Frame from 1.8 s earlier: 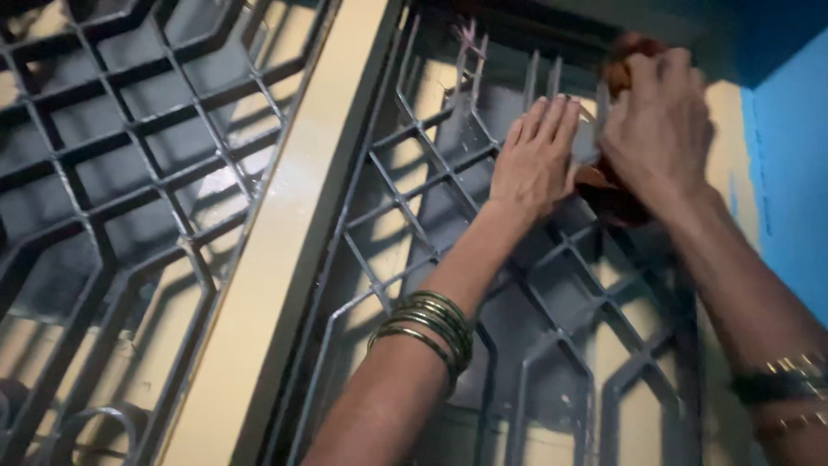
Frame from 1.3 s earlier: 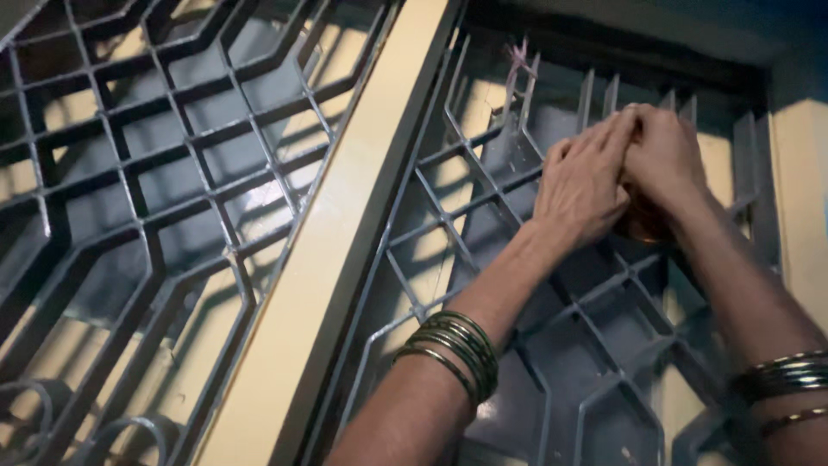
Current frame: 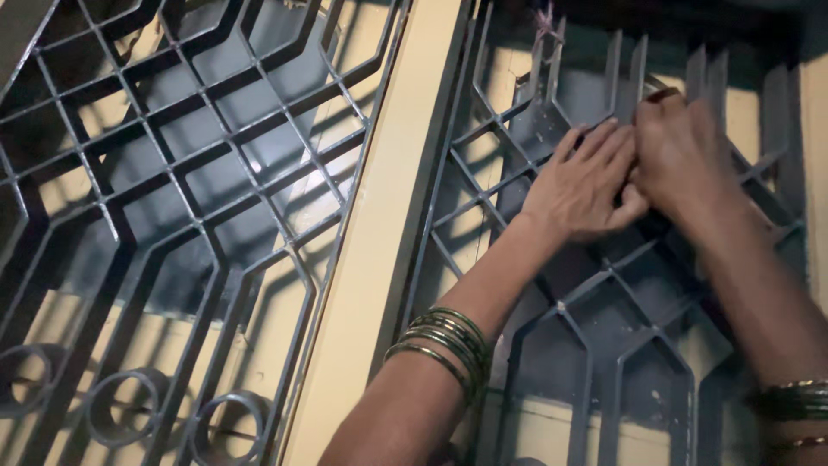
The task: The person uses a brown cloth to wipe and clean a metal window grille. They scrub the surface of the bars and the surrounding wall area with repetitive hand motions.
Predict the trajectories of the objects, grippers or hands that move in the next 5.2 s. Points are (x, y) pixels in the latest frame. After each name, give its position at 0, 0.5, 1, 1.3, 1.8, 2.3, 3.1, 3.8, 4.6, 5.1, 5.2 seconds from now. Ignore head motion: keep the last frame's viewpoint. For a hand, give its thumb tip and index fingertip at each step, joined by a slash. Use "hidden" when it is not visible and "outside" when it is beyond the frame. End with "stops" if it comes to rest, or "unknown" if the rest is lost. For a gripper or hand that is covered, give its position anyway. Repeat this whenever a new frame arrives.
brown striped cloth: (662, 142) (672, 194) (645, 216) (664, 319) (710, 238) (716, 239) (706, 316) (697, 316) (614, 313) (509, 260) (513, 253)
left hand: (635, 191)/(629, 135) (636, 244)/(648, 179) (674, 218)/(678, 173) (698, 248)/(691, 208) (750, 231)/(740, 172) (744, 251)/(750, 184) (731, 267)/(749, 199) (752, 369)/(753, 328) (639, 362)/(660, 302) (532, 277)/(535, 233) (535, 286)/(537, 243)
right hand: (641, 160)/(647, 123) (652, 205)/(645, 164) (621, 223)/(644, 192) (650, 281)/(652, 248) (684, 209)/(701, 189) (707, 216)/(703, 193) (689, 259)/(723, 220) (641, 364)/(656, 322) (577, 365)/(585, 337) (474, 277)/(489, 247) (474, 289)/(488, 263)

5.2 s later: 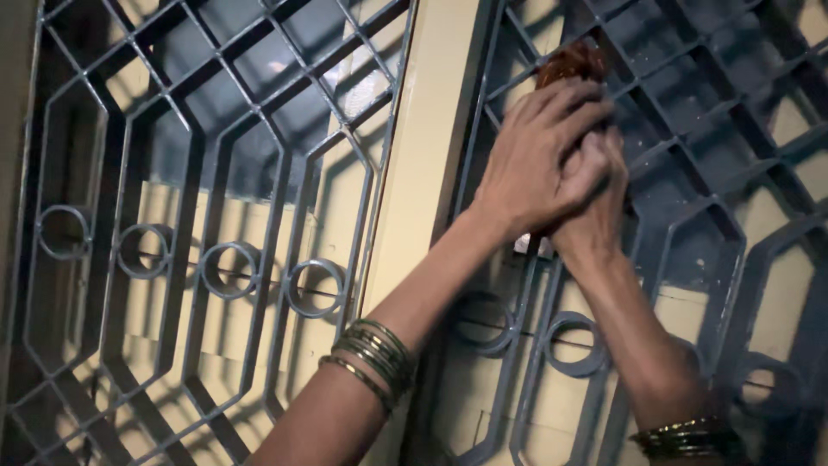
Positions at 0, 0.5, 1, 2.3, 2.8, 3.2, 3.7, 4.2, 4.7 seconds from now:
brown striped cloth: (569, 123) (556, 185) (573, 158) (535, 237) (523, 289) (515, 261) (493, 361) (487, 318) (486, 344)
left hand: (590, 154)/(597, 109) (559, 231)/(569, 179) (571, 151)/(570, 85) (543, 286)/(541, 222) (536, 359)/(538, 294) (528, 270)/(522, 234) (501, 428)/(505, 374) (514, 357)/(513, 299) (511, 392)/(505, 325)
right hand: (525, 164)/(541, 137) (508, 230)/(524, 206) (504, 157)/(531, 142) (511, 271)/(521, 256) (486, 327)/(506, 297) (447, 301)/(490, 257) (460, 404)/(479, 366) (455, 350)/(485, 310) (454, 371)/(472, 332)

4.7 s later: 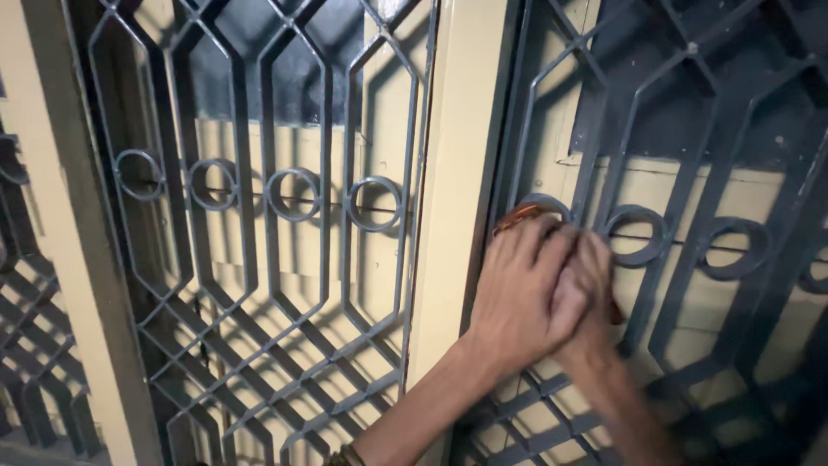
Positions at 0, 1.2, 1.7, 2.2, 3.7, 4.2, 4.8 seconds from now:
brown striped cloth: (550, 252) (644, 123) (630, 140) (761, 75) (789, 115) (796, 2) (758, 68)
left hand: (578, 293)/(570, 233) (714, 134)/(713, 56) (663, 212)/(660, 149) (775, 120)/(749, 23) (795, 158)/(788, 57) outside (753, 41)/outside
right hand: (518, 280)/(532, 244) (588, 162)/(615, 121) (584, 210)/(613, 163) (684, 83)/(725, 28) (720, 138)/(742, 89) (711, 90)/(745, 25) (667, 47)/(684, 11)

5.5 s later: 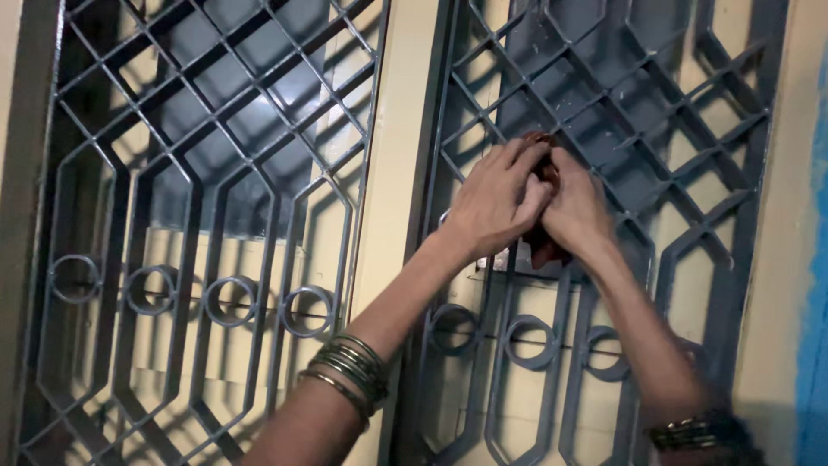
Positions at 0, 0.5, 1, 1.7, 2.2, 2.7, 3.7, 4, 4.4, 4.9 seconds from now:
brown striped cloth: (546, 201) (614, 139) (597, 158) (547, 164) (528, 128) (526, 136) (521, 49) (493, 72) (502, 81) (490, 105)
left hand: (540, 183)/(540, 145) (569, 187)/(592, 92) (540, 249)/(594, 156) (509, 200)/(540, 113) (506, 178)/(515, 107) (519, 194)/(520, 134) (483, 105)/(479, 40) (481, 107)/(486, 33) (480, 104)/(485, 31) (467, 77)/(469, 31)
right hand: (536, 181)/(536, 159) (567, 170)/(555, 144) (581, 188)/(566, 155) (565, 139)/(550, 114) (534, 118)/(526, 94) (533, 142)/(537, 133) (528, 57)/(515, 15) (500, 66)/(504, 32) (513, 35)/(529, 20) (490, 76)/(494, 49)

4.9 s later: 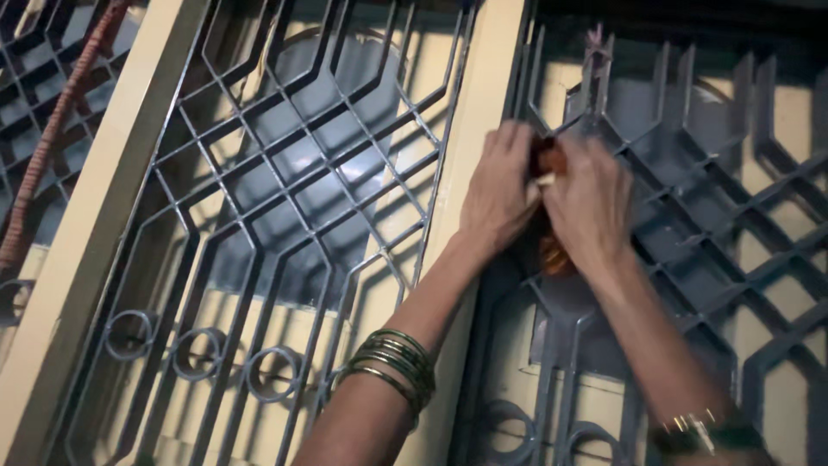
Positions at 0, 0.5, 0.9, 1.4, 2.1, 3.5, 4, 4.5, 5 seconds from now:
brown striped cloth: (554, 201) (541, 223) (614, 189) (601, 214) (649, 222) (665, 192) (670, 221) (761, 171) (724, 241)
left hand: (532, 174)/(536, 135) (534, 187)/(537, 136) (558, 214)/(556, 154) (559, 225)/(582, 169) (603, 180)/(604, 149) (603, 216)/(612, 159) (605, 218)/(618, 158) (707, 176)/(703, 125) (740, 205)/(720, 160)
right hand: (554, 174)/(558, 150) (545, 201)/(542, 191) (594, 190)/(578, 146) (617, 208)/(609, 184) (602, 193)/(603, 180) (631, 149)/(661, 140) (665, 177)/(653, 158) (701, 174)/(686, 145) (712, 198)/(713, 170)

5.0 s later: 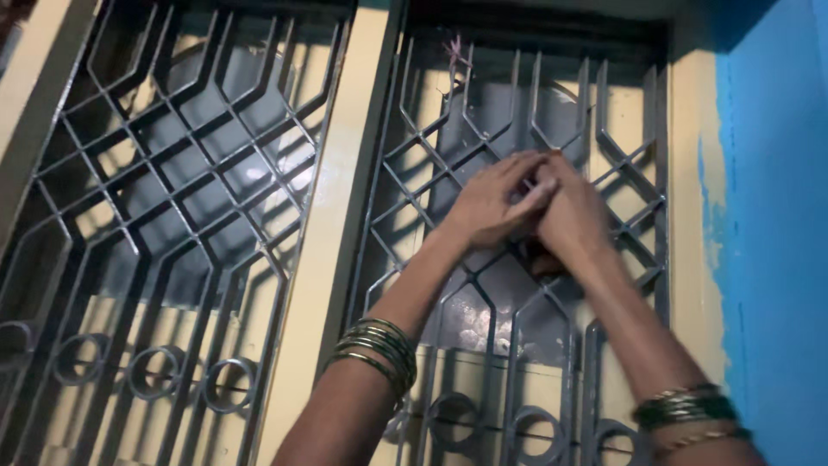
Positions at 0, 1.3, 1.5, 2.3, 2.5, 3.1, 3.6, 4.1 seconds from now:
brown striped cloth: (546, 220) (598, 185) (603, 187) (622, 217) (614, 200) (645, 220) (653, 247) (661, 178)
left hand: (547, 187)/(540, 150) (551, 188)/(548, 147) (555, 191)/(559, 147) (591, 206)/(600, 160) (595, 208)/(606, 164) (613, 204)/(619, 160) (639, 243)/(648, 205) (663, 205)/(658, 152)
right hand: (535, 183)/(536, 159) (585, 164)/(581, 143) (578, 170)/(588, 161) (606, 176)/(626, 165) (596, 169)/(624, 161) (634, 219)/(628, 200) (596, 223)/(612, 201) (615, 158)/(641, 133)

